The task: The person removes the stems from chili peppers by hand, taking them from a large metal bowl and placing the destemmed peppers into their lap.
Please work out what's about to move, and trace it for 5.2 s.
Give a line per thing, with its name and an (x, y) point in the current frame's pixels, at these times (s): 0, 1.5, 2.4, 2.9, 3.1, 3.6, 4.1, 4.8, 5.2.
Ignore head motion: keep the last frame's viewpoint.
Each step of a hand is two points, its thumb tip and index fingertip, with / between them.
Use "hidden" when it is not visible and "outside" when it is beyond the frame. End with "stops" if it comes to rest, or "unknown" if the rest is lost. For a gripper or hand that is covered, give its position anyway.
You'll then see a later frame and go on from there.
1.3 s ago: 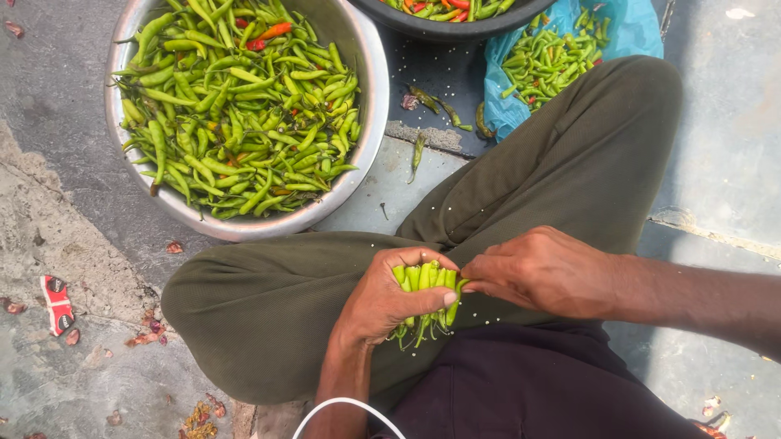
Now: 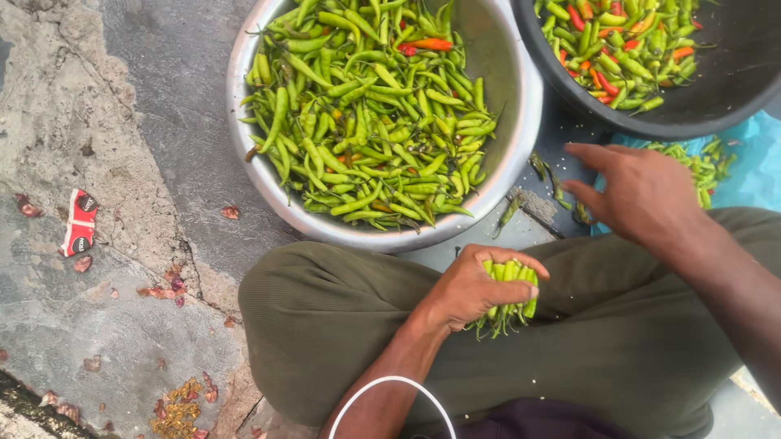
bunch of green chilies: (506, 293) (552, 377) (485, 295) (484, 292) (489, 307) (511, 344) (488, 304) (479, 301) (524, 373)
green chili pepper: hidden hidden hidden (484, 134) (544, 322) (540, 354) (515, 308) hidden hidden
green chili pepper: hidden hidden hidden hidden hidden hidden hidden (544, 256) (567, 374)
left hand: (532, 293)/(542, 278) (589, 385)/(581, 372) (517, 289)/(514, 275) (521, 283)/(518, 277) (513, 290)/(514, 283) (547, 354)/(542, 340) (516, 304)/(520, 290) (505, 278)/(502, 276) (552, 386)/(556, 362)
right hand: (569, 189)/(574, 150) (596, 358)/(605, 348) (429, 110)/(440, 107) (506, 150)/(495, 150) (574, 332)/(547, 315) (567, 307)/(583, 302) (543, 183)/(545, 164) (557, 266)/(542, 237) (600, 365)/(569, 353)

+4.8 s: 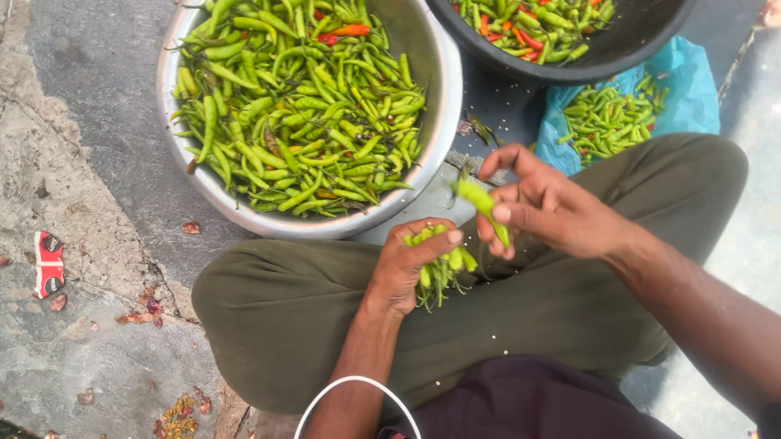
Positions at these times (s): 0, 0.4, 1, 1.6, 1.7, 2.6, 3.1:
bunch of green chilies: (437, 262) (484, 320) (461, 264) (438, 243) (437, 245) (470, 304) (464, 285)
green chili pepper: (483, 206) (524, 314) (486, 253) hidden hidden hidden hidden
green chili pepper: hidden hidden hidden hidden hidden (494, 305) (491, 279)
left hand: (457, 236)/(457, 234) (511, 327)/(516, 305) (490, 262)/(489, 251) (461, 233)/(463, 220) (460, 232)/(463, 222) (503, 299)/(498, 294) (495, 276)/(497, 268)
right hand: (495, 213)/(480, 189) (550, 299)/(523, 294) (607, 138)/(619, 117) (387, 104)/(375, 102) (393, 103)/(386, 95) (515, 283)/(527, 273) (488, 151)/(489, 128)

